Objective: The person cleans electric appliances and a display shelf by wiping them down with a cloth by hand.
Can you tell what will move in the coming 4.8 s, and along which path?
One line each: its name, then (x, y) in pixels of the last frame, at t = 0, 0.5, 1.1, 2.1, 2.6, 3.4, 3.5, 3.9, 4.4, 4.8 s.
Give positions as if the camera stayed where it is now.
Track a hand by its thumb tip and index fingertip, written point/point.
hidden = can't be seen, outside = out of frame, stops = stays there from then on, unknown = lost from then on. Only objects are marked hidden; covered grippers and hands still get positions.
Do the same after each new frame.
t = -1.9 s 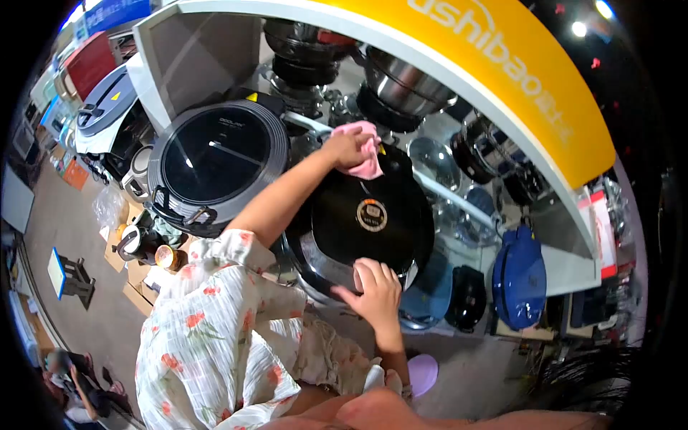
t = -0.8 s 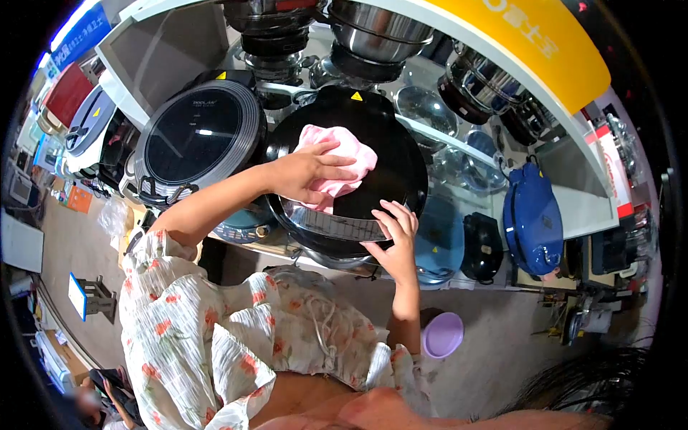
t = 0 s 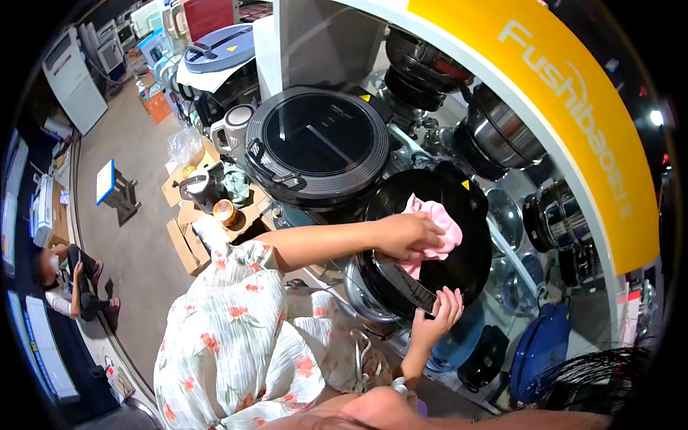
pink cleaning cloth: (432, 231) (394, 237) (443, 182) (468, 217) (462, 264) (462, 307) (468, 301) (425, 290) (411, 290) (399, 322)
glossy black electric griddle: (427, 242) (430, 243) (443, 249) (445, 255) (446, 238) (440, 235) (441, 234) (439, 229) (436, 249) (440, 259)
left hand: (417, 255)/(440, 241) (392, 258)/(404, 233) (455, 193)/(455, 178) (471, 244)/(485, 227) (417, 309)/(436, 288) (413, 304)/(434, 283) (410, 304)/(437, 280) (382, 238)/(396, 205) (365, 226)/(380, 210) (400, 273)/(405, 268)
right hand: (429, 304)/(438, 293) (429, 301)/(438, 292) (425, 308)/(439, 295) (425, 308)/(441, 295) (446, 279)/(462, 257) (468, 305)/(473, 295) (470, 300)/(475, 293) (405, 283)/(419, 274) (387, 292)/(399, 279) (389, 317)/(401, 313)

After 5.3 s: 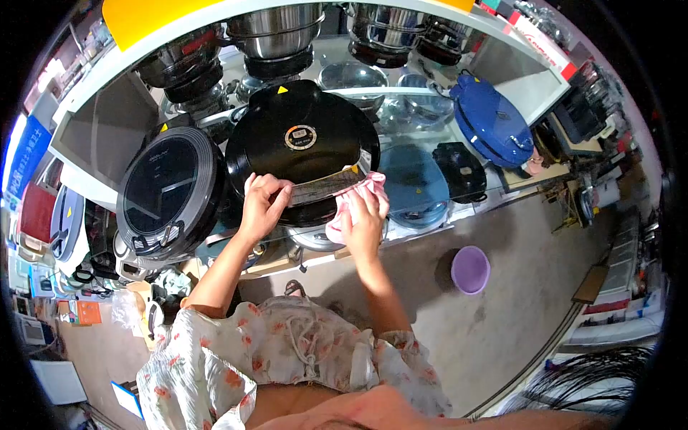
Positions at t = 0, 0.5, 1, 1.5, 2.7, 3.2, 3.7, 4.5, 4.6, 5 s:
pink cleaning cloth: (357, 205) (367, 202) (378, 143) (388, 180) (463, 190) (422, 213) (322, 174) (264, 112) (257, 115) (245, 107)
glossy black electric griddle: (302, 150) (306, 152) (304, 149) (304, 154) (394, 137) (405, 130) stops
left hand: (289, 189)/(289, 189) (287, 189)/(288, 190) (286, 192)/(287, 190) (236, 177)/(247, 181) (352, 145)/(328, 147) (344, 147)/(334, 147) (274, 186)/(268, 174) (263, 214)/(264, 203) (264, 214)/(265, 205) (265, 217)/(267, 209)
right hand: (344, 210)/(348, 194) (367, 197)/(371, 187) (380, 128)/(374, 124) (393, 156)/(384, 155) (462, 162)/(444, 164) (433, 179)/(420, 185) (314, 186)/(317, 168) (250, 122)/(253, 111) (249, 128)/(246, 117) (237, 121)/(235, 114)

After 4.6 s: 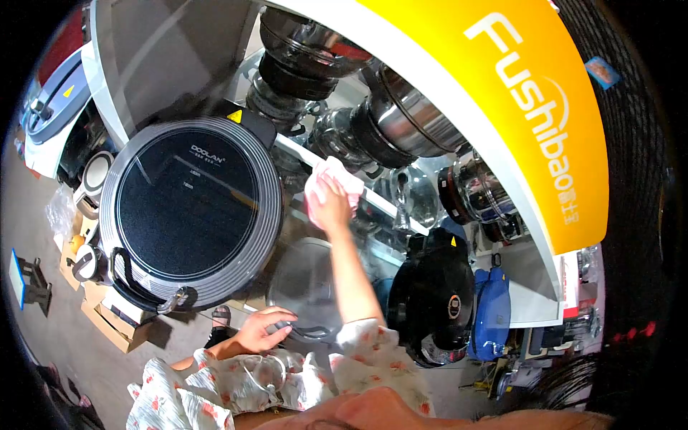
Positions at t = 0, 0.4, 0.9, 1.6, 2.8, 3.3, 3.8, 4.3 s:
pink cleaning cloth: (334, 190) (330, 168) (355, 185) (337, 258) (385, 362) (318, 325) (362, 303) (319, 238)
left hand: (288, 330)/(294, 321) (287, 331)/(293, 326) (288, 333)/(293, 328) (346, 269)/(344, 245) (371, 377)/(395, 369) (318, 336)/(337, 312) (366, 322)/(376, 293) (333, 254)/(331, 223)
right hand: (317, 196)/(323, 180) (310, 175)/(313, 164) (329, 187)/(335, 174) (353, 271)/(352, 257) (368, 394)/(368, 386) (370, 390)/(369, 384) (372, 386)/(371, 380) (365, 373)/(362, 365)

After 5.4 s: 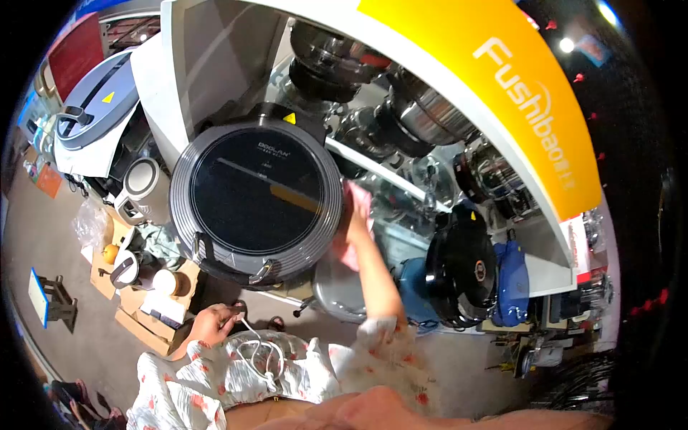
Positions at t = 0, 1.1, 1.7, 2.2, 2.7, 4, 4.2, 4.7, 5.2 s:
pink cleaning cloth: (355, 220) (324, 290) (310, 298) (338, 277) (344, 271) (318, 286) (318, 285) (318, 284) (325, 288)
left hand: (234, 320)/(237, 314) (179, 250)/(172, 234) (182, 241)/(178, 228) (184, 245)/(178, 228) (186, 249)/(175, 226) (184, 248)/(167, 224) (197, 266)/(169, 219) (174, 241)/(168, 204) (177, 167)/(191, 170)
right hand: (338, 216)/(348, 193) (315, 294)/(308, 282) (308, 305)/(294, 296) (321, 261)/(334, 240) (324, 266)/(335, 246) (301, 297)/(299, 285) (300, 296)/(297, 284) (310, 291)/(308, 280) (335, 252)/(313, 252)

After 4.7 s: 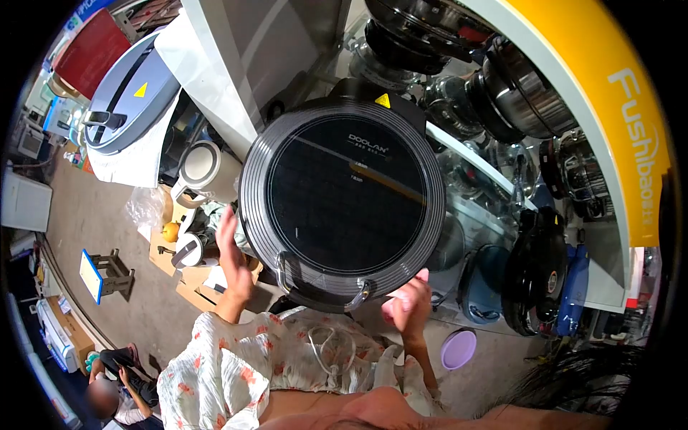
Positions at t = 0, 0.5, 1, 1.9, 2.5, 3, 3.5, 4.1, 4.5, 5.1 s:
pink cleaning cloth: (405, 293) (411, 296) (425, 308) (459, 319) (455, 320) (479, 319) (458, 340) (326, 215) (338, 98) (363, 105)
gray-rimmed electric griddle: (342, 199) (345, 198) (382, 216) (420, 224) (424, 225) (476, 229) (477, 223) stops
plastic-wrapped power cord: hidden hidden (269, 156) (310, 145) (347, 143) (429, 139) (417, 166) stops
left hand: (250, 263)/(237, 214) (243, 165)/(261, 164) (286, 187)/(300, 183) (303, 158)/(292, 147) (343, 162)/(344, 160) (424, 155)/(419, 154) (411, 189)/(405, 171) (355, 244)/(345, 209) (358, 103)/(347, 87) (391, 107)/(388, 96)
right hand: (397, 299)/(396, 288) (427, 258)/(404, 256) (445, 278)/(430, 275) (480, 290)/(467, 281) (479, 288)/(467, 280) (502, 301)/(492, 293) (476, 302)/(465, 294) (361, 249)/(374, 221) (397, 277)/(399, 263) (409, 297)/(410, 290)

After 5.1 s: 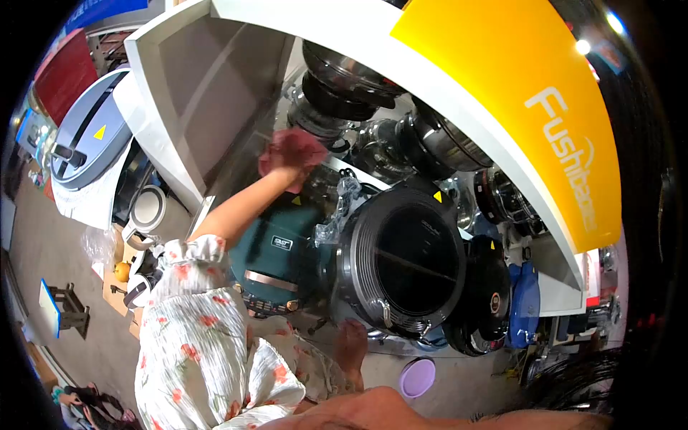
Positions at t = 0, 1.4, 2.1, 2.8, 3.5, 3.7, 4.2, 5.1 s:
pink cleaning cloth: (292, 156) (314, 169) (317, 186) (261, 198) (336, 160) (310, 158) (235, 211) (262, 151)
left hand: (318, 157)/(316, 146) (328, 185)/(330, 168) (331, 198)/(329, 179) (280, 209)/(271, 185) (349, 170)/(347, 153) (323, 169)/(322, 150) (251, 228)/(246, 202) (274, 164)/(272, 143)
right hand: (343, 332)/(343, 325) (390, 329)/(403, 325) (393, 326)/(403, 326) (397, 326)/(402, 325) stops

